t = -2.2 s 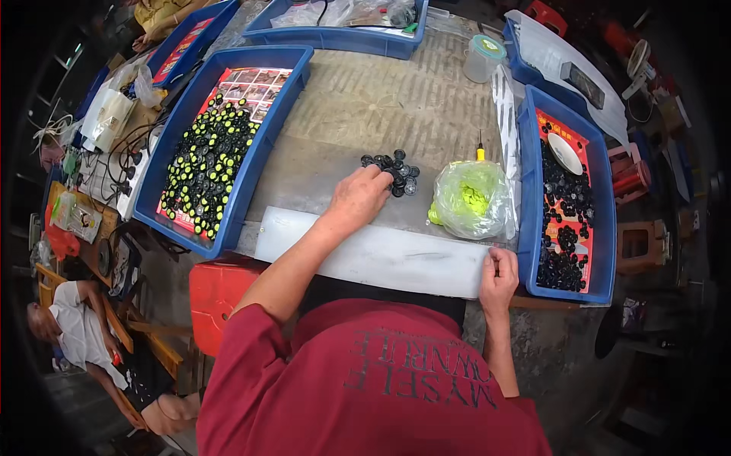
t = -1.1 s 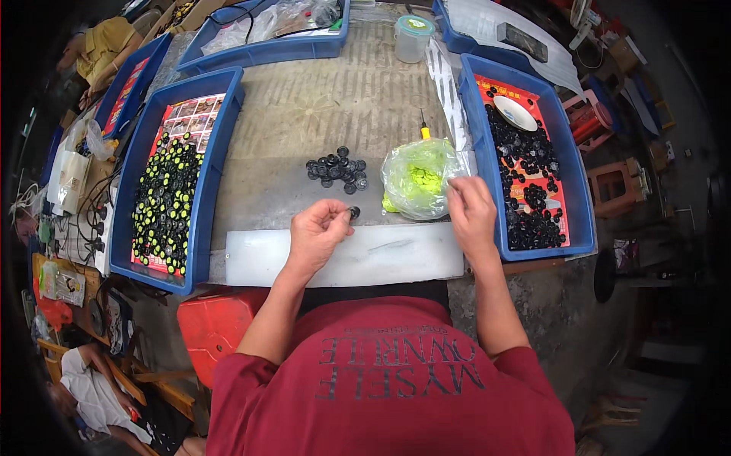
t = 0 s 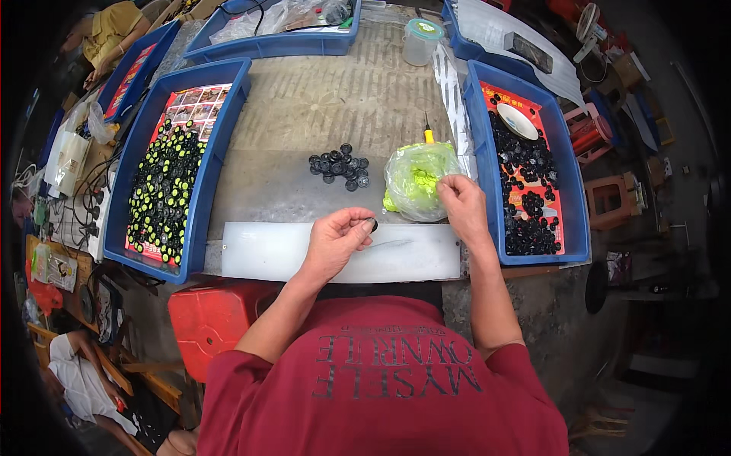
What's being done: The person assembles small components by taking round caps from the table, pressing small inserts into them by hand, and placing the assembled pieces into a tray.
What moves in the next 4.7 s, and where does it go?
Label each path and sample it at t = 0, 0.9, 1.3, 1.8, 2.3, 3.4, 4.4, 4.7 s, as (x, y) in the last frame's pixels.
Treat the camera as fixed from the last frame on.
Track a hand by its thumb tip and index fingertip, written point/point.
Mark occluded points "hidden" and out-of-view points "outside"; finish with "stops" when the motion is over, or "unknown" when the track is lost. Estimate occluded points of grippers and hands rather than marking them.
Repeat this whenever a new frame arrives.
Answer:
round black cap: (372, 225) (397, 221) (395, 224) (394, 228) stops
left hand: (369, 223)/(374, 215) (397, 226)/(400, 214) (396, 230)/(399, 217) (395, 235)/(397, 222) (396, 238)/(398, 221) stops
right hand: (444, 185)/(444, 186) (413, 217)/(410, 219) (409, 222)/(407, 223) (408, 228)/(410, 228) stops

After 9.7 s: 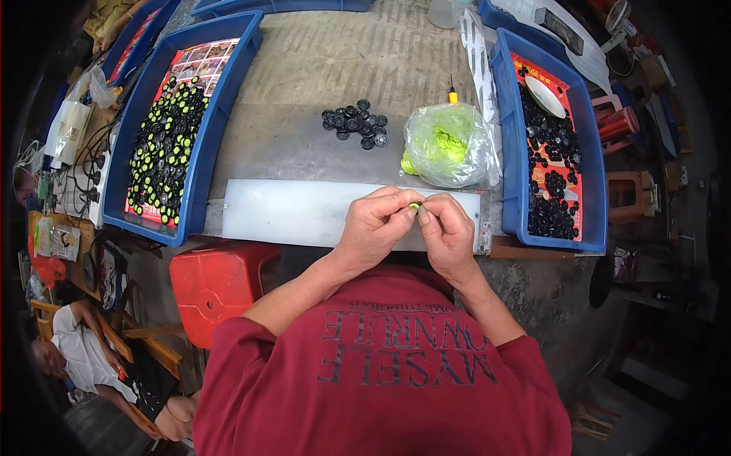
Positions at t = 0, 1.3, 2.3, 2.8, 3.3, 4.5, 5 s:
round black cap: (415, 206) (414, 200) (403, 197) (309, 154) hidden hidden hidden
small neon green insert: (413, 206) (413, 203) (403, 198) (308, 156) hidden hidden hidden
left hand: (412, 211)/(423, 203) (409, 208)/(421, 190) (401, 201)/(408, 188) (313, 157)/(315, 147) (173, 128)/(167, 118) (341, 132)/(338, 118) (393, 206)/(395, 187)

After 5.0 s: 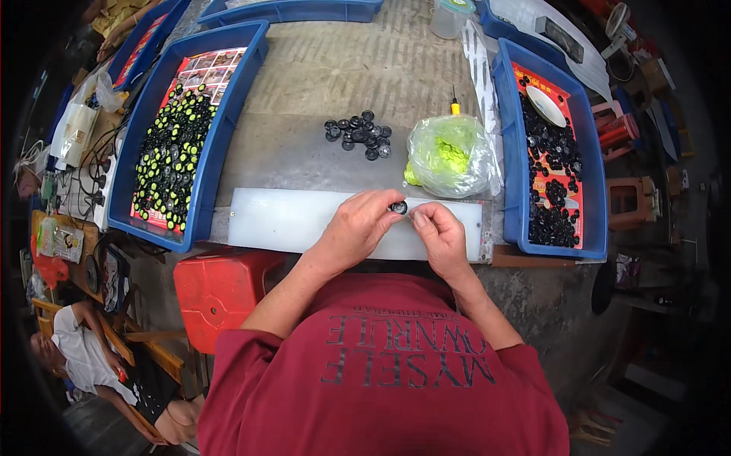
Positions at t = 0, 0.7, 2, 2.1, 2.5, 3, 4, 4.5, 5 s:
round black cap: (397, 207) (409, 218) (401, 217) (401, 216) (409, 214) hidden hidden (406, 213) (410, 215)
small neon green insert: hidden hidden hidden hidden (434, 200) (416, 217) stops
left hand: (397, 216)/(399, 198) (409, 226)/(413, 203) (400, 220)/(403, 211) (401, 219)/(404, 211) (408, 213)/(410, 206) (401, 221)/(409, 211) (407, 225)/(406, 220) (406, 223)/(411, 202) (410, 224)/(412, 207)
right hand: (417, 215)/(415, 218) (420, 216)/(414, 222) (465, 159)/(468, 162) (467, 162)/(469, 166) (443, 194)/(441, 195) (422, 208)/(420, 214) (420, 220)/(415, 222) (424, 214)/(422, 218) (421, 217)/(422, 220)

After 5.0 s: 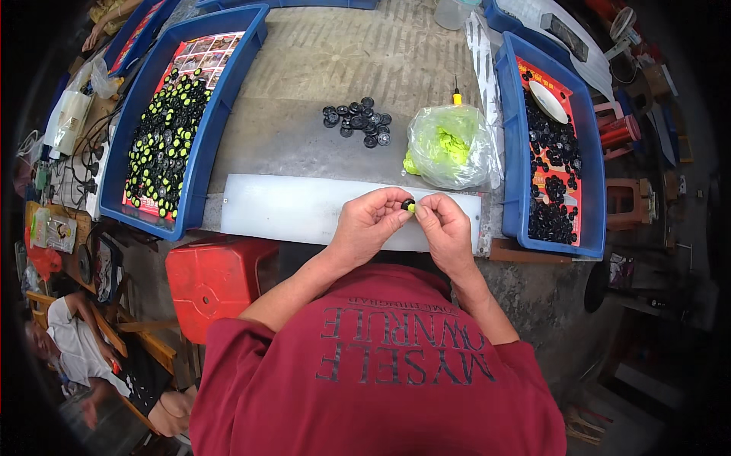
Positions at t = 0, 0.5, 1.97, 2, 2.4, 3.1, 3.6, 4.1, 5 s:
left hand: (408, 214)/(411, 196) (405, 215)/(408, 199) (405, 212)/(409, 198) (406, 212)/(410, 198) (407, 212)/(411, 201) (410, 216)/(416, 208) (407, 219)/(412, 211) (401, 208)/(414, 201) (404, 213)/(414, 203)

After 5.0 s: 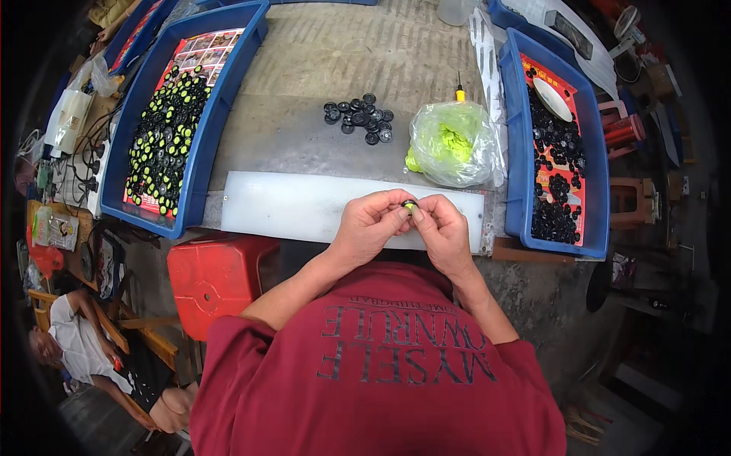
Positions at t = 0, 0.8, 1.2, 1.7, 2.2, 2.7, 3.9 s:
round black cap: (409, 205) (397, 194) (308, 155) hidden hidden hidden hidden
small neon green insert: (409, 206) (397, 195) hidden hidden hidden hidden hidden
round black cap: hidden hidden hidden hidden hidden (374, 162) (399, 206)
left hand: (406, 211)/(416, 201) (395, 200)/(400, 189) (305, 157)/(306, 150) (156, 128)/(173, 108) (339, 122)/(339, 107) (376, 172)/(374, 153) (401, 211)/(406, 201)
right hand: (415, 210)/(413, 210) (420, 205)/(420, 205) (419, 210)/(421, 209) (417, 211)/(419, 211) (416, 213)/(418, 213) (418, 210)/(419, 211) (462, 176)/(462, 171)

